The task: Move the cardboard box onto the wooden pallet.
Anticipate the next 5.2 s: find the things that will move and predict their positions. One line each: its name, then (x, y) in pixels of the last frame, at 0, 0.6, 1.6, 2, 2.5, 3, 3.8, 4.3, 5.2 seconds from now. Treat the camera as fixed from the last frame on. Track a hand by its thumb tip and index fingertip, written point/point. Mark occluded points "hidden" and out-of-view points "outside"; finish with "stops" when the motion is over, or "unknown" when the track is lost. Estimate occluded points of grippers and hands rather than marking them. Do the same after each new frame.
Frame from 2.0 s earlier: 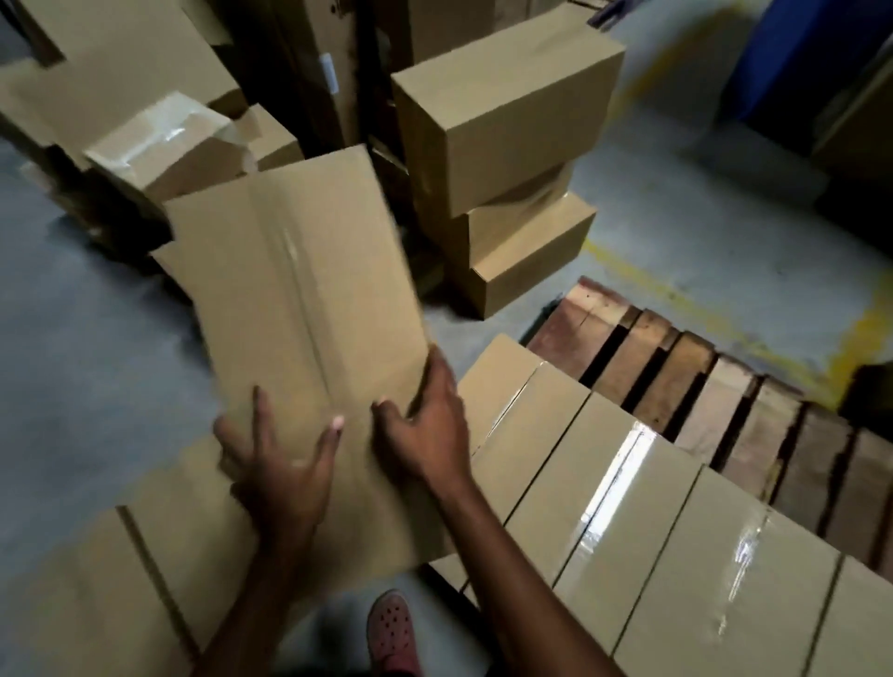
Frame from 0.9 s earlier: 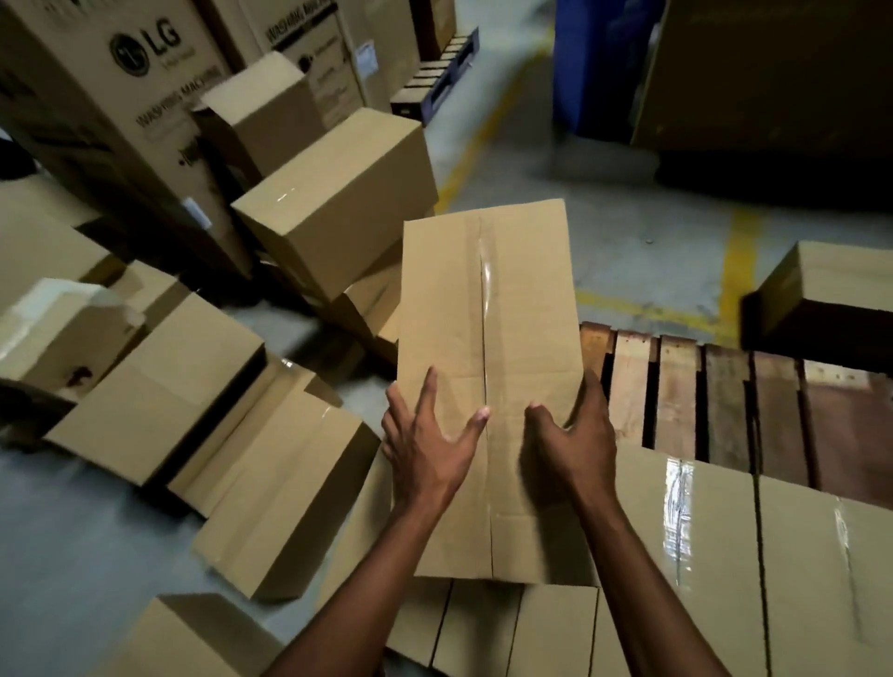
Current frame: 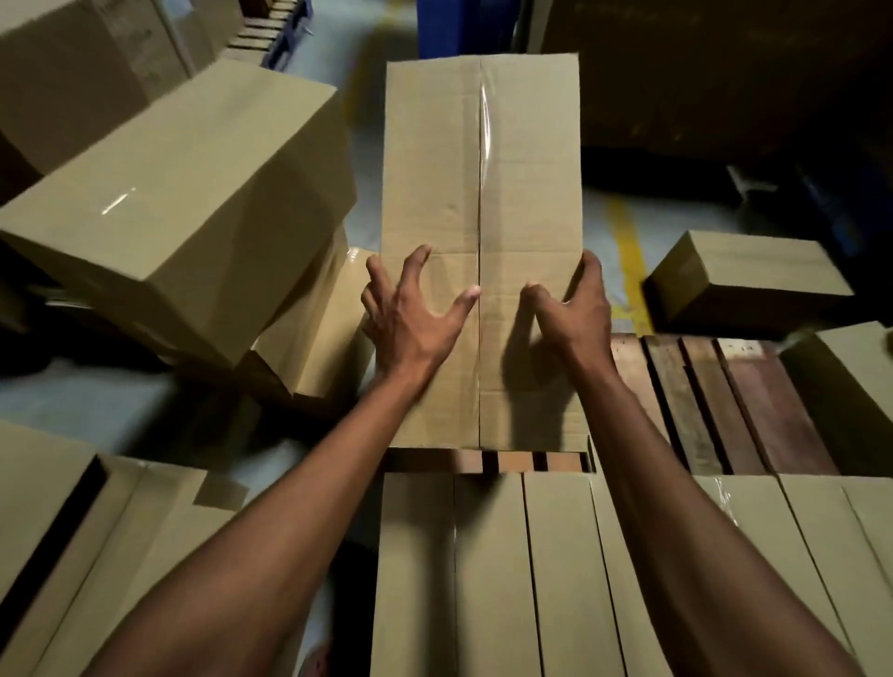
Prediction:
taped brown cardboard box: (481, 251) (458, 334) (451, 369) (454, 367) (456, 367) (456, 366) (459, 359) (465, 365) (465, 365)
taped brown cardboard box: (188, 537) (188, 537) (188, 537) (188, 537) (188, 537) (188, 537) (188, 537) (188, 537) (208, 652)
left hand: (475, 287)/(426, 246) (449, 342)/(414, 310) (444, 390)/(416, 359) (448, 399)/(417, 361) (454, 403)/(423, 363) (453, 402)/(421, 363) (445, 418)/(415, 378) (292, 495)/(250, 463) (196, 607)/(147, 592)
right hand: (529, 286)/(569, 255) (484, 342)/(505, 326) (469, 386)/(504, 358) (480, 403)/(505, 364) (486, 405)/(515, 366) (482, 403)/(513, 369) (467, 413)/(491, 372) (289, 495)/(305, 437) (214, 635)/(276, 621)

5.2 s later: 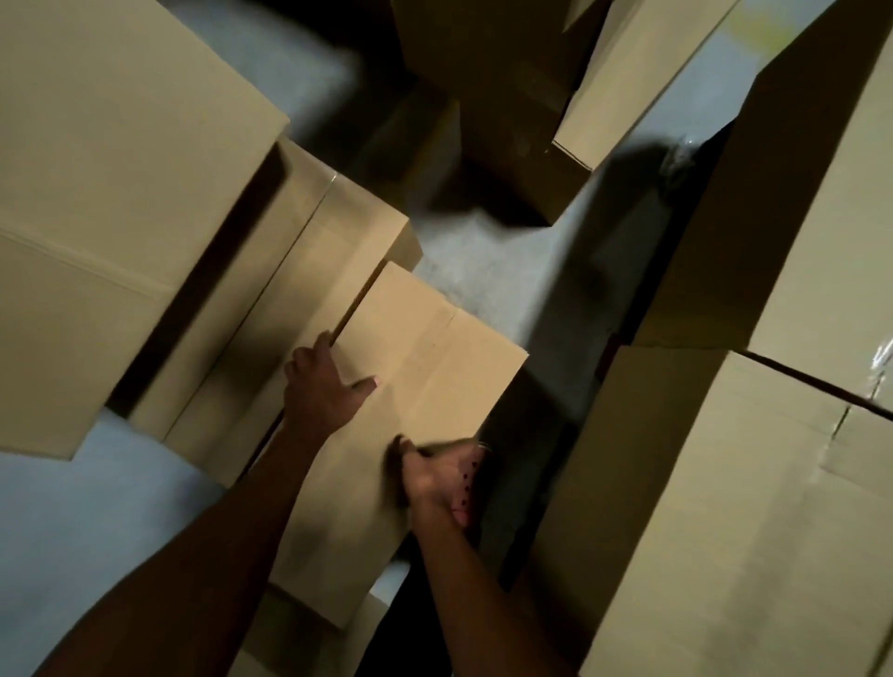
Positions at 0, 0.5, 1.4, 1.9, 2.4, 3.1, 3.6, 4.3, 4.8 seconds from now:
taped brown cardboard box: (384, 433) (400, 449) (759, 660) hidden hidden hidden outside outside outside
left hand: (378, 383)/(326, 340) (402, 402)/(337, 365) (724, 489)/(448, 300) unknown
right hand: (400, 427)/(457, 435) (409, 466)/(477, 450) (722, 651)/(790, 555) unknown

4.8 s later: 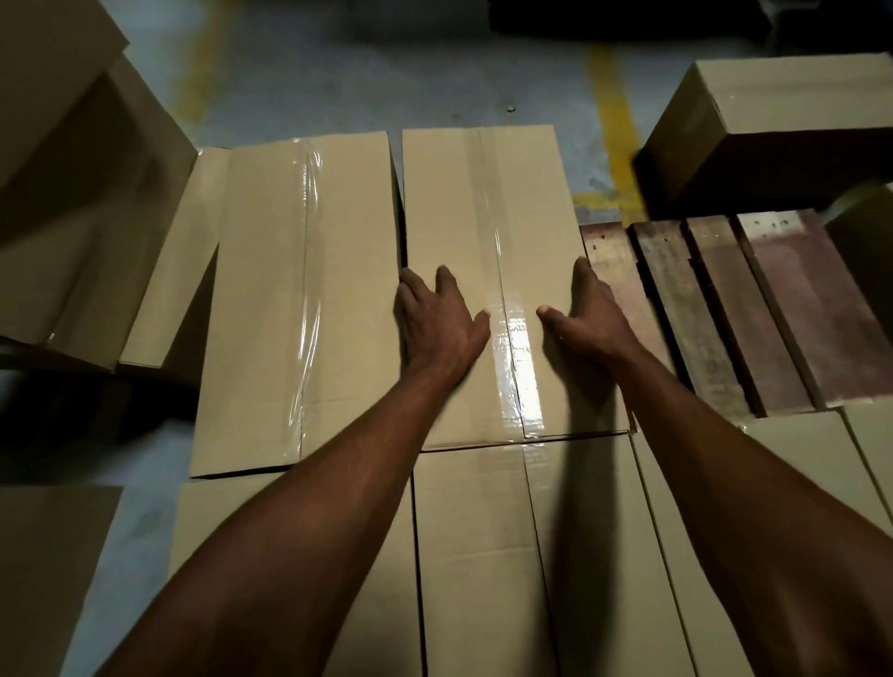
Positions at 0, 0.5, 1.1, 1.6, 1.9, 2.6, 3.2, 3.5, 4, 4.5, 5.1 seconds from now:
taped brown cardboard box: (42, 70) (42, 70) (42, 70) (42, 70) (42, 70) (42, 70) (42, 70) (42, 70) (42, 70) outside outside
left hand: (484, 311)/(436, 271) (452, 301)/(415, 259) (356, 293)/(306, 251) (335, 301)/(280, 256) (334, 302)/(280, 256) (373, 366)/(324, 314) (134, 407)/(72, 318) outside outside outside outside
right hand: (539, 309)/(584, 260) (531, 318)/(562, 268) (475, 299)/(528, 253) (476, 300)/(544, 247) (477, 310)/(541, 250) (461, 384)/(490, 319) (170, 410)/(219, 285) outside outside outside outside

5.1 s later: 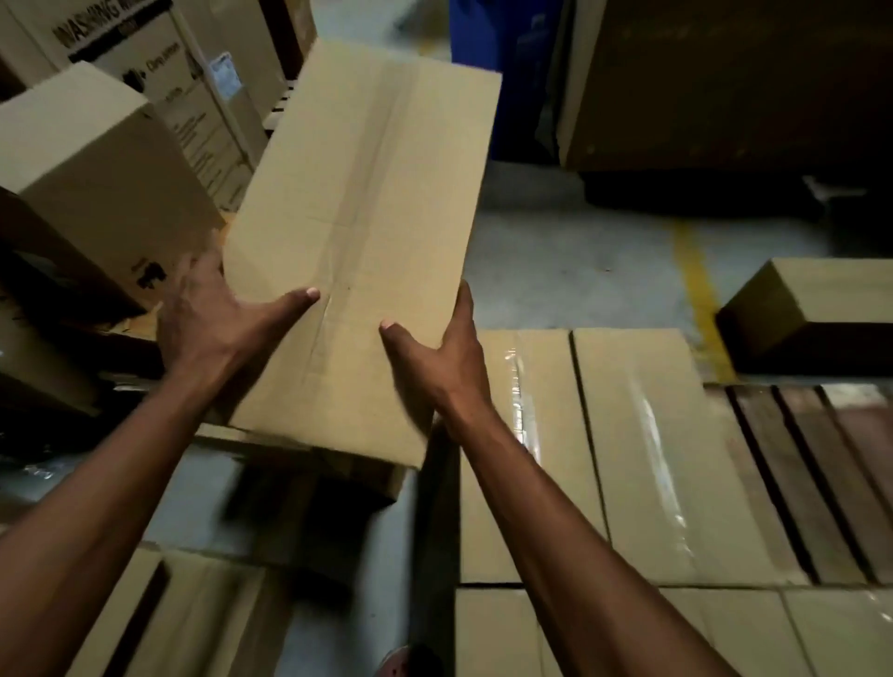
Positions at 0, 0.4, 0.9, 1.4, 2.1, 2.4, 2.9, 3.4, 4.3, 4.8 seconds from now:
taped brown cardboard box: (356, 251) (751, 171) outside (877, 435) (805, 464) (799, 462) (796, 454) stops
taped brown cardboard box: (321, 458) (321, 458) (321, 458) (321, 458) (321, 458) (321, 458) (321, 458) (321, 458) (312, 359) (307, 364)
left hand: (317, 287)/(229, 242) (710, 281)/(587, 215) outside/(864, 360) (872, 499)/(782, 439) (839, 524)/(782, 470) (800, 508)/(744, 464) (776, 504)/(742, 459) (547, 412)/(510, 370) (266, 369)/(221, 354) (233, 368)/(217, 373)
right hand: (380, 321)/(454, 277) (838, 302)/outside outside outside (836, 493)/(862, 476) (834, 496)/(871, 467) (812, 498)/(839, 461) (549, 420)/(573, 376) (281, 387)/(329, 366) (224, 396)/(274, 360)

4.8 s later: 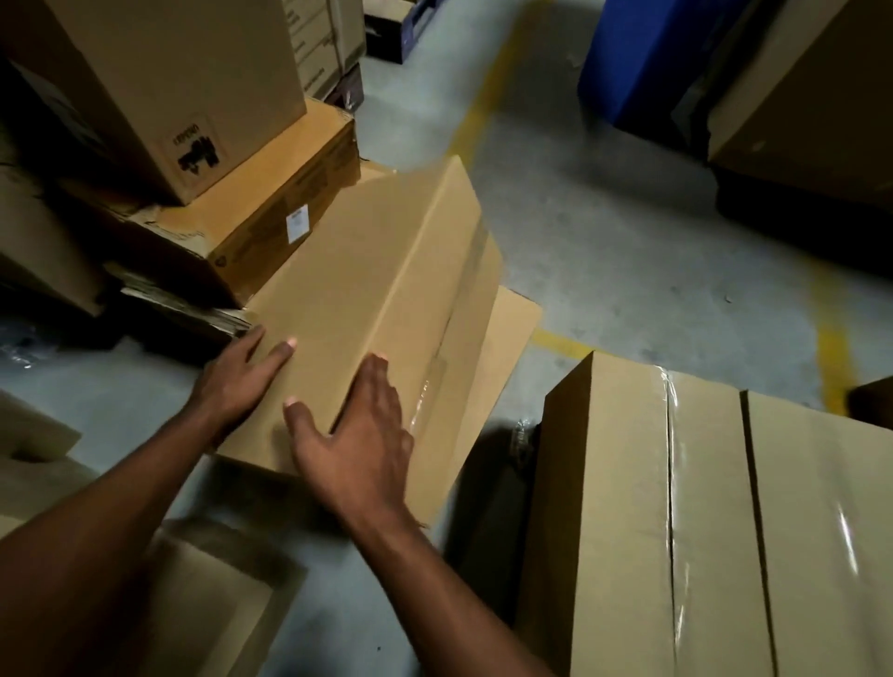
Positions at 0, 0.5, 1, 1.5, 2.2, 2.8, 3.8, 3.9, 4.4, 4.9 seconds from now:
taped brown cardboard box: (370, 328) (342, 323) (459, 273) outside hidden hidden outside outside outside outside
left hand: (299, 335)/(267, 327) (299, 312)/(272, 269) (420, 290)/(402, 214) unknown
right hand: (292, 397)/(373, 348) (385, 381)/(428, 389) (510, 396)/(535, 380) outside unknown

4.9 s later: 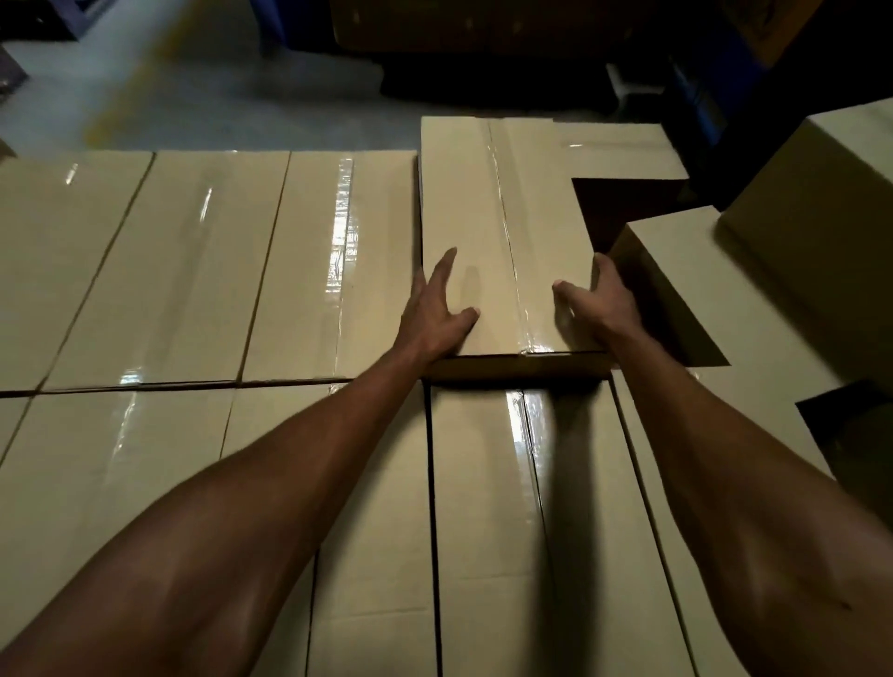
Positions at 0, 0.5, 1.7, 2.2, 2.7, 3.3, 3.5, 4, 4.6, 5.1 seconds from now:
taped brown cardboard box: (508, 237) (497, 264) (499, 246) (499, 246) (499, 246) (499, 246) (499, 246) (499, 246) hidden hidden
left hand: (475, 310)/(452, 246) (463, 349)/(456, 307) outside/(546, 585) (529, 662)/(550, 575) outside/(539, 595) outside/(414, 665) outside unknown
right hand: (558, 281)/(597, 251) (540, 326)/(562, 301) outside outside outside outside outside unknown

